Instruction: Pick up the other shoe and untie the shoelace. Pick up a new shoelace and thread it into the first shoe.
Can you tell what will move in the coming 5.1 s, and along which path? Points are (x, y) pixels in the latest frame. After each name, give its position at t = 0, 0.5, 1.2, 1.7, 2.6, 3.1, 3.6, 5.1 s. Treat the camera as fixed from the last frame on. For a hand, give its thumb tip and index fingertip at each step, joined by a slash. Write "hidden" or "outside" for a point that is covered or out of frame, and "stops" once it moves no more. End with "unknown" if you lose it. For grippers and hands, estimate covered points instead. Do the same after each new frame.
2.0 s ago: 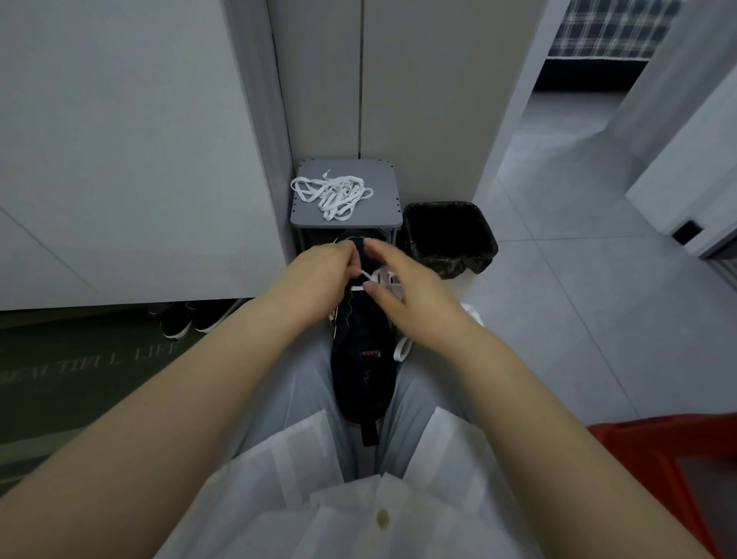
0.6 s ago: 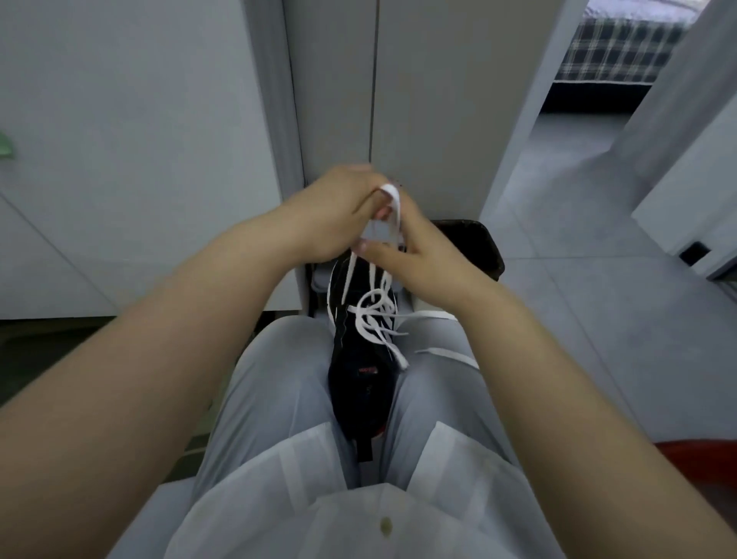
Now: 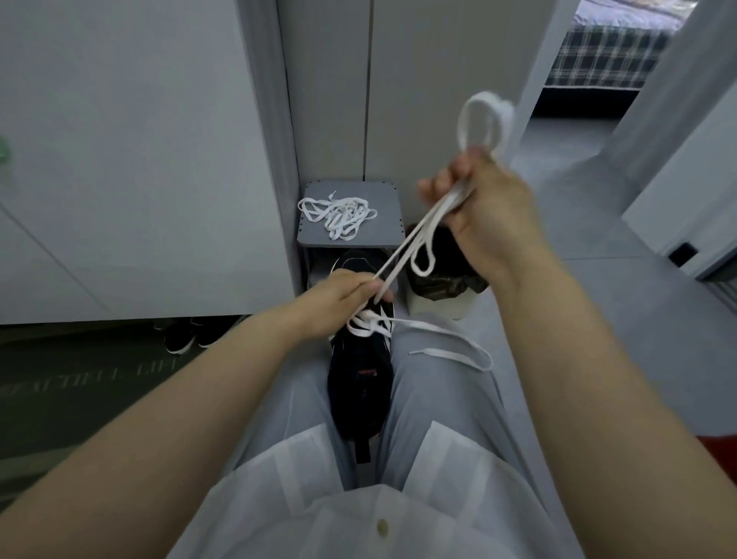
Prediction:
black sneaker with white stripes: (360, 352) (361, 353) (360, 352) (359, 353) (359, 353) (359, 353) (354, 344) (343, 380)
old white shoelace: (432, 225) (401, 250) (498, 157) (401, 238) (418, 280) (433, 299) (458, 323) (443, 238)
left hand: (383, 282)/(395, 304) (414, 171)/(412, 203) (356, 265)/(364, 280) (387, 181)/(404, 200) (393, 247)/(395, 251) (359, 298)/(362, 273) (322, 331)/(320, 331) (360, 299)/(363, 297)
right hand: (470, 146)/(458, 171) (371, 231)/(359, 229) (529, 93)/(508, 116) (372, 251)/(365, 254) (407, 277)/(390, 279) (414, 297)/(408, 287) (448, 306)/(449, 330) (449, 232)/(450, 239)

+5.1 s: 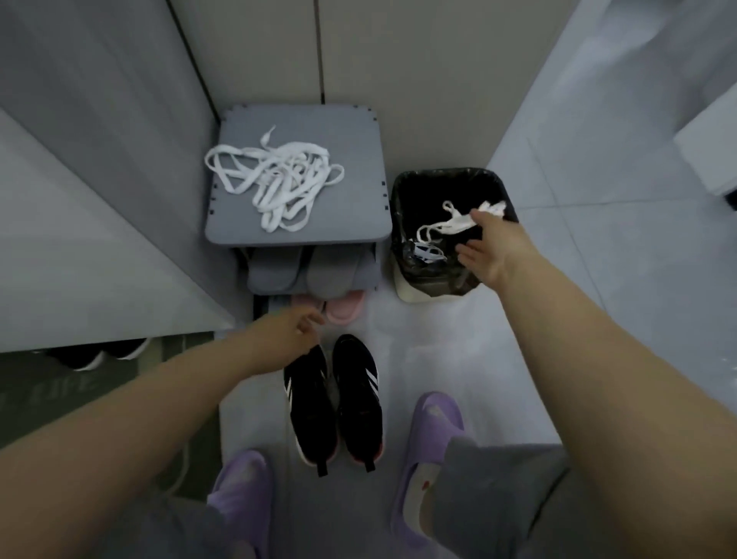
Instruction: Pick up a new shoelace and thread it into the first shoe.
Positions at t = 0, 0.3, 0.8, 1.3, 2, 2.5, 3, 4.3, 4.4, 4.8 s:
black sneaker with white stripes: (358, 399) (358, 399) (358, 399) (358, 399) (358, 399) (358, 399) (358, 399) (326, 535) outside outside
old white shoelace: (455, 225) (436, 250) stops
new white shoelace: (286, 181) (286, 181) (280, 183) (312, 266) (317, 218) (411, 253) (328, 363) (237, 447) (203, 528) outside
left hand: (317, 333)/(324, 322) (283, 235)/(291, 229) (283, 198)/(313, 257) (251, 168)/(247, 161) (327, 218)/(323, 122) (333, 261)/(311, 175) (283, 341)/(271, 355) unknown
right hand: (464, 212)/(464, 218) (357, 215)/(354, 212) (286, 206)/(290, 209) (420, 314)/(418, 329) (314, 169)/(299, 221) (446, 158)/(428, 166) (374, 351)/(363, 352) outside outside outside

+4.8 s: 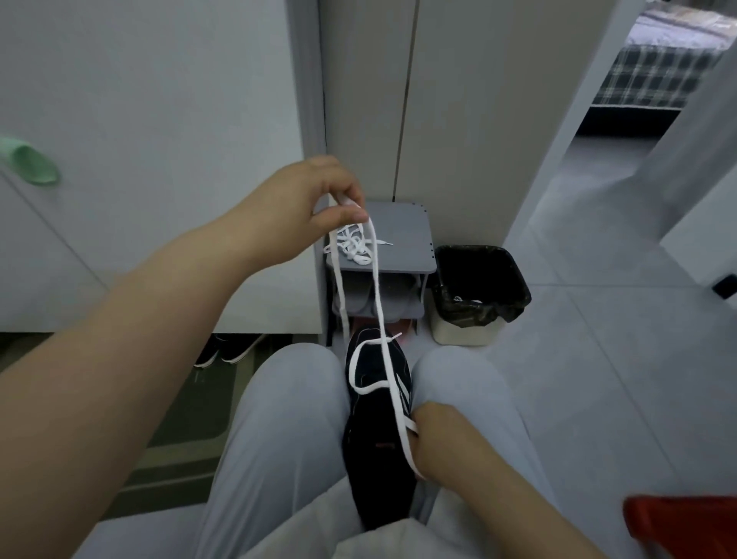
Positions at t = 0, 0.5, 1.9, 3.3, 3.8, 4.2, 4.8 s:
new white shoelace: (380, 317) (412, 286) (434, 362) (436, 364) (408, 425) (421, 423) (417, 408)
left hand: (368, 212)/(363, 212) (382, 205)/(372, 212) (364, 253)/(372, 291) (349, 315)/(344, 357) (318, 291)/(327, 264) (319, 203)/(310, 151) (343, 378)/(350, 348)
right hand: (406, 425)/(422, 440) (480, 299)/(487, 342) (457, 309)/(446, 339) (492, 274)/(477, 282) (470, 342)/(500, 381) (492, 371)/(486, 396) (470, 430)/(503, 471)

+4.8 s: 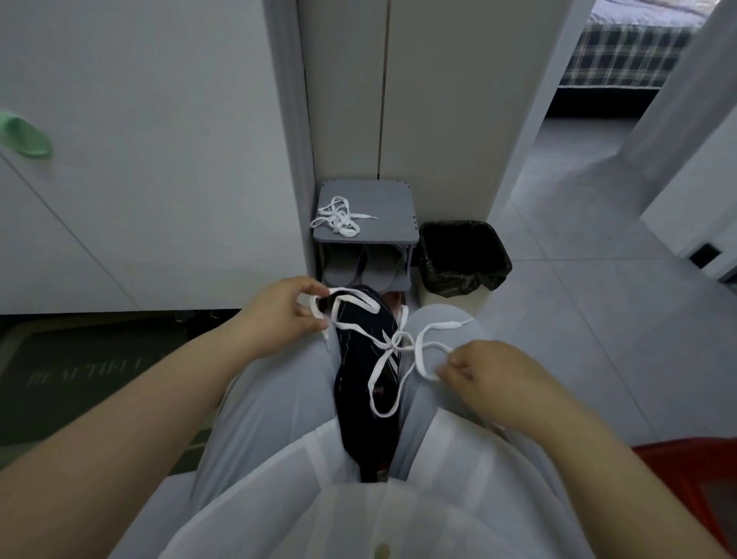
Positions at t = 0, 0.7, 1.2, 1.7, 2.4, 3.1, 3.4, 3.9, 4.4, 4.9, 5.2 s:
black sneaker with white stripes: (367, 384) (367, 384) (367, 384) (362, 380) (362, 385) (361, 382) (363, 384) (362, 385) (360, 383) (351, 368) (350, 366)
new white shoelace: (391, 343) (383, 352) (388, 348) (386, 354) (387, 359) (377, 371) (378, 379) (384, 379) (385, 370) (372, 364) (364, 371)
left hand: (326, 323)/(331, 297) (333, 344)/(325, 344) (337, 323)/(340, 322) (340, 317)/(343, 318) (342, 320)/(343, 323) (355, 340)/(344, 321) (344, 330)/(348, 323) (339, 333)/(351, 327) (341, 330)/(342, 320) (336, 314)/(334, 299) (331, 317)/(330, 304)
right hand: (439, 359)/(467, 388) (379, 329)/(381, 338) (391, 308)/(381, 310) (385, 318)/(379, 319) (388, 321)/(376, 321) (366, 330)/(370, 324) (379, 337)/(373, 328) (377, 332)/(364, 316) (377, 340)/(376, 340) (335, 325)/(340, 316) (343, 322)/(333, 306)

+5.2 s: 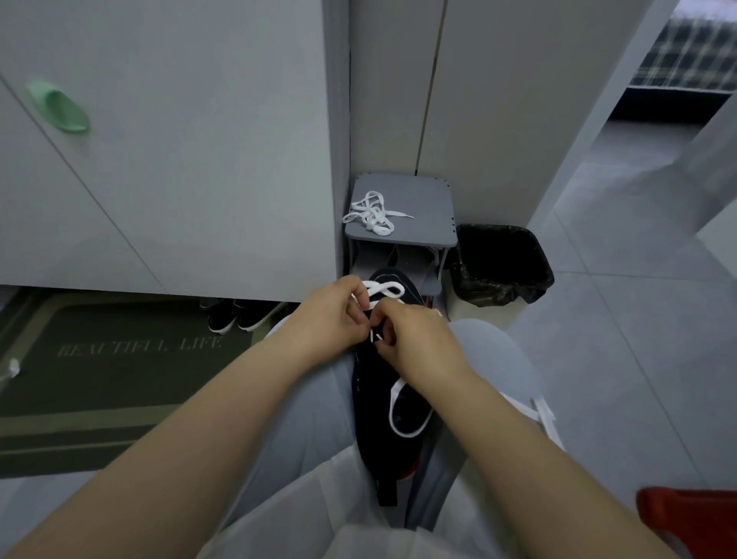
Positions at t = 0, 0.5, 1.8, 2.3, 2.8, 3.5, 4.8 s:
black sneaker with white stripes: (387, 386) (385, 382) (408, 389) stops
new white shoelace: (398, 388) (392, 387) (425, 346) (415, 341) (432, 333) (405, 332) (402, 340)
left hand: (365, 325)/(367, 312) (360, 327)/(367, 312) (384, 258)/(398, 274) (269, 230)/(286, 258) (385, 332)/(368, 348) (254, 303)/(257, 348) (369, 403)/(367, 383)
right hand: (378, 332)/(369, 314) (367, 334)/(364, 334) (400, 266)/(392, 259) (392, 285)/(401, 295) (385, 208)/(417, 222) (405, 266)/(435, 273) (405, 291)/(419, 324)

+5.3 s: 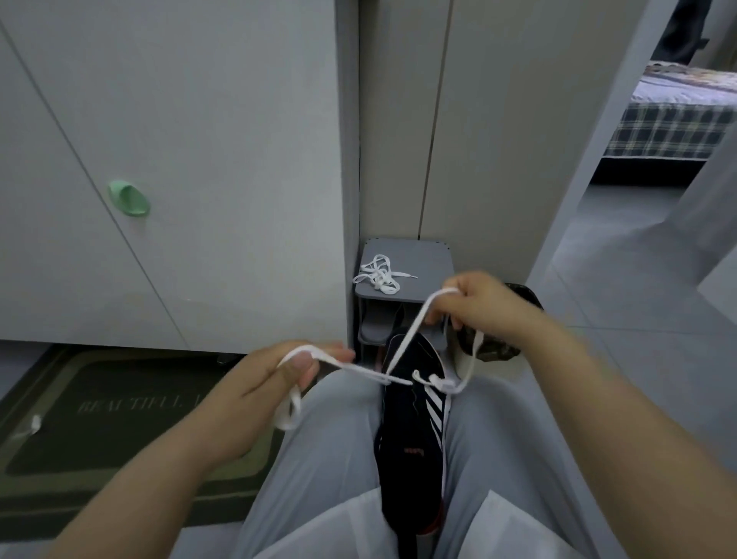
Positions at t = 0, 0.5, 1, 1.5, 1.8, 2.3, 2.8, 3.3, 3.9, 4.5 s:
new white shoelace: (397, 371) (395, 371) (396, 380) (402, 367) (406, 383) (390, 397) (397, 394) (405, 388) (382, 399) (395, 365)
left hand: (316, 341)/(346, 362) (383, 398)/(367, 407) (338, 429)/(322, 447) (368, 391)/(351, 417) (390, 423)/(361, 440) (354, 444)/(322, 472) (377, 403)/(369, 435) (392, 414)/(376, 431) (374, 412)/(358, 423) (347, 357)/(337, 380)
right hand: (431, 304)/(430, 320) (403, 288)/(419, 320) (426, 308)/(413, 323) (433, 270)/(449, 294) (423, 335)/(425, 355) (427, 356)/(420, 357) (426, 360)/(422, 355) (423, 353)/(420, 364) (393, 378)/(382, 371) (437, 300)/(449, 337)

